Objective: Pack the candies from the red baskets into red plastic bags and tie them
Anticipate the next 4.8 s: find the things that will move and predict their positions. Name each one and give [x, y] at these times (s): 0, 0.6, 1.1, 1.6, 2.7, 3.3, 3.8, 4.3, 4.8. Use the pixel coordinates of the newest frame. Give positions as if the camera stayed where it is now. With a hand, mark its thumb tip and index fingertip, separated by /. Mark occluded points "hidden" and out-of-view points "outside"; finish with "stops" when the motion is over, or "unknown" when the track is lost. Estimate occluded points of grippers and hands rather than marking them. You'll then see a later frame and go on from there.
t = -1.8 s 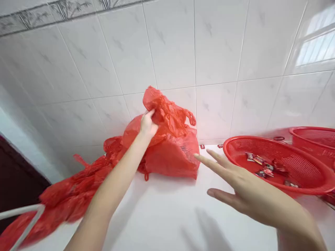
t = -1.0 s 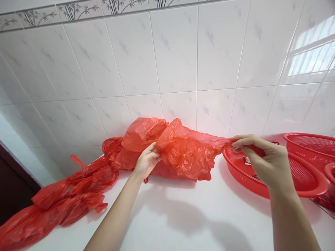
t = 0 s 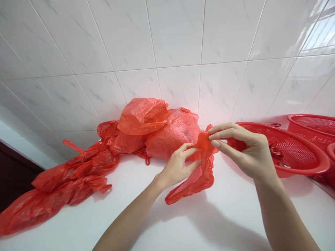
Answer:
red plastic bag: [200, 169] [206, 142] [199, 154] [196, 171] [195, 180] [193, 181] [199, 181] stops
handful of wrapped candies: [276, 157] [276, 157] [276, 157] [276, 157] [276, 157] [276, 157] [276, 157] [251, 147] [244, 143]
left hand: [201, 159]/[204, 150] [181, 155]/[188, 131] [180, 159]/[190, 133] [170, 151]/[176, 133] [185, 182]/[185, 187] [178, 186]/[185, 185] [185, 186]/[194, 173] [173, 176]/[181, 161] [169, 175]/[177, 159]
right hand: [213, 141]/[211, 142] [249, 130]/[233, 131] [208, 156]/[205, 166] [216, 179]/[201, 163] [208, 185]/[199, 172] [206, 182]/[194, 161] unknown

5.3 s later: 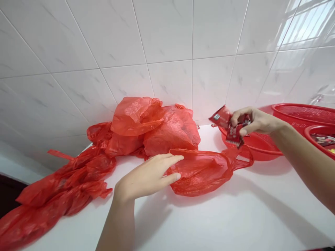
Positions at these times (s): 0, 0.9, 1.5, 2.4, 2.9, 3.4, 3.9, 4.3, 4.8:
red plastic bag: [202, 172] [199, 176] [198, 175] [201, 175] [201, 175] [201, 175] [201, 175] [199, 173] [200, 162]
handful of wrapped candies: [234, 130] [197, 170] [204, 170] [204, 170] [204, 170] [204, 170] [204, 170] [204, 170] [202, 164]
red candy packet with gold print: [221, 118] hidden hidden [193, 139] [194, 142] [193, 147] [187, 170] [187, 170] hidden
left hand: [179, 173]/[182, 158] [181, 174]/[181, 173] [185, 167]/[183, 173] [193, 146]/[187, 132] [192, 146]/[189, 136] [187, 140]/[190, 141] [173, 158]/[172, 162] [166, 171]/[172, 170] [153, 130]/[147, 124]
right hand: [232, 143]/[229, 135] [204, 172]/[198, 166] [208, 170]/[204, 168] [204, 146]/[191, 121] [202, 137]/[204, 143] [200, 138]/[206, 147] [200, 151]/[196, 151] [229, 151]/[218, 143] [236, 121]/[235, 107]

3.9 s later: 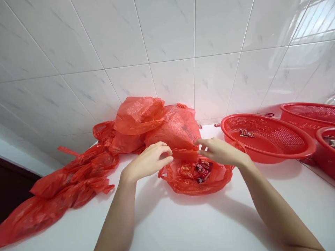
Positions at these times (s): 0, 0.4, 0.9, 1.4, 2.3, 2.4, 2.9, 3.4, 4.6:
red plastic bag: [197, 174] [197, 174] [188, 164] [184, 178] [179, 174] [180, 173] [188, 179] [189, 179] [188, 175]
handful of wrapped candies: [202, 170] [202, 170] [196, 165] [188, 176] [182, 170] [184, 170] hidden hidden [192, 166]
left hand: [172, 157]/[172, 161] [165, 170]/[171, 169] [150, 129]/[145, 123] [187, 151]/[188, 137] [171, 131]/[167, 129] [168, 131]/[165, 128] [181, 153]/[182, 151] [182, 142]/[186, 144] [187, 138]/[183, 152]
right hand: [200, 151]/[196, 151] [230, 152]/[220, 144] [236, 121]/[236, 106] [199, 150]/[192, 135] [183, 140]/[180, 146] [190, 131]/[189, 141] [187, 146]/[186, 153] [183, 147]/[176, 137] [189, 152]/[190, 150]

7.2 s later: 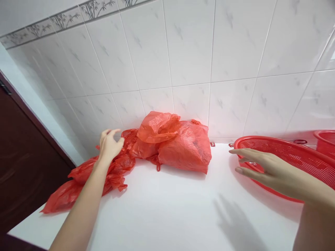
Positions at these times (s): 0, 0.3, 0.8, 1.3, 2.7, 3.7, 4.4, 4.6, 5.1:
red plastic bag: hidden hidden hidden hidden [188, 117] [202, 143] [200, 144] [208, 139] [198, 149]
right hand: [236, 167]/[228, 152] [232, 173]/[227, 159] [228, 177]/[218, 160] [203, 187]/[191, 162] [190, 172]/[189, 163] [219, 137]/[220, 140] [224, 130]/[229, 145] [233, 128]/[237, 137] [220, 137]/[228, 118]

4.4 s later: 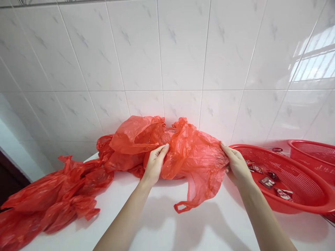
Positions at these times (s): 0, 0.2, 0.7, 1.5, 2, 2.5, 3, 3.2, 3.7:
red plastic bag: [195, 157] [203, 151] [193, 163] [190, 190] [189, 182] [185, 173] [194, 173] [199, 168] [201, 170]
left hand: [171, 144]/[171, 152] [160, 139]/[159, 147] [185, 167]/[185, 169] [179, 154]/[177, 150] [180, 161]/[182, 160] [159, 159]/[166, 161] [181, 180]/[182, 154] [172, 187]/[184, 156] [180, 194]/[205, 184]
right hand: [221, 142]/[225, 158] [229, 140]/[232, 149] [217, 150]/[224, 129] [191, 171]/[192, 173] [195, 177]/[190, 166] [221, 179]/[199, 182] [215, 173]/[195, 149] [225, 172]/[214, 141] [211, 163]/[220, 136]

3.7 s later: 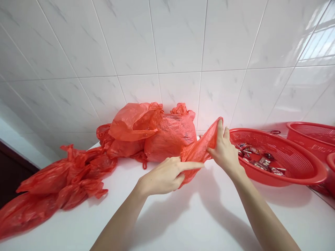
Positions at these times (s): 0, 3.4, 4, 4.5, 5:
red plastic bag: [199, 152] [199, 183] [204, 180] [199, 188] [193, 185]
handful of wrapped candies: [266, 163] [257, 162] [226, 155] [193, 177] [191, 179]
left hand: [180, 174]/[202, 164] [175, 177]/[167, 173] [178, 183]/[185, 173] [174, 190]/[186, 168] [171, 192]/[184, 163]
right hand: [209, 146]/[218, 119] [254, 164]/[250, 164] [215, 157]/[211, 148] [197, 179]/[185, 177] [206, 176]/[194, 175]

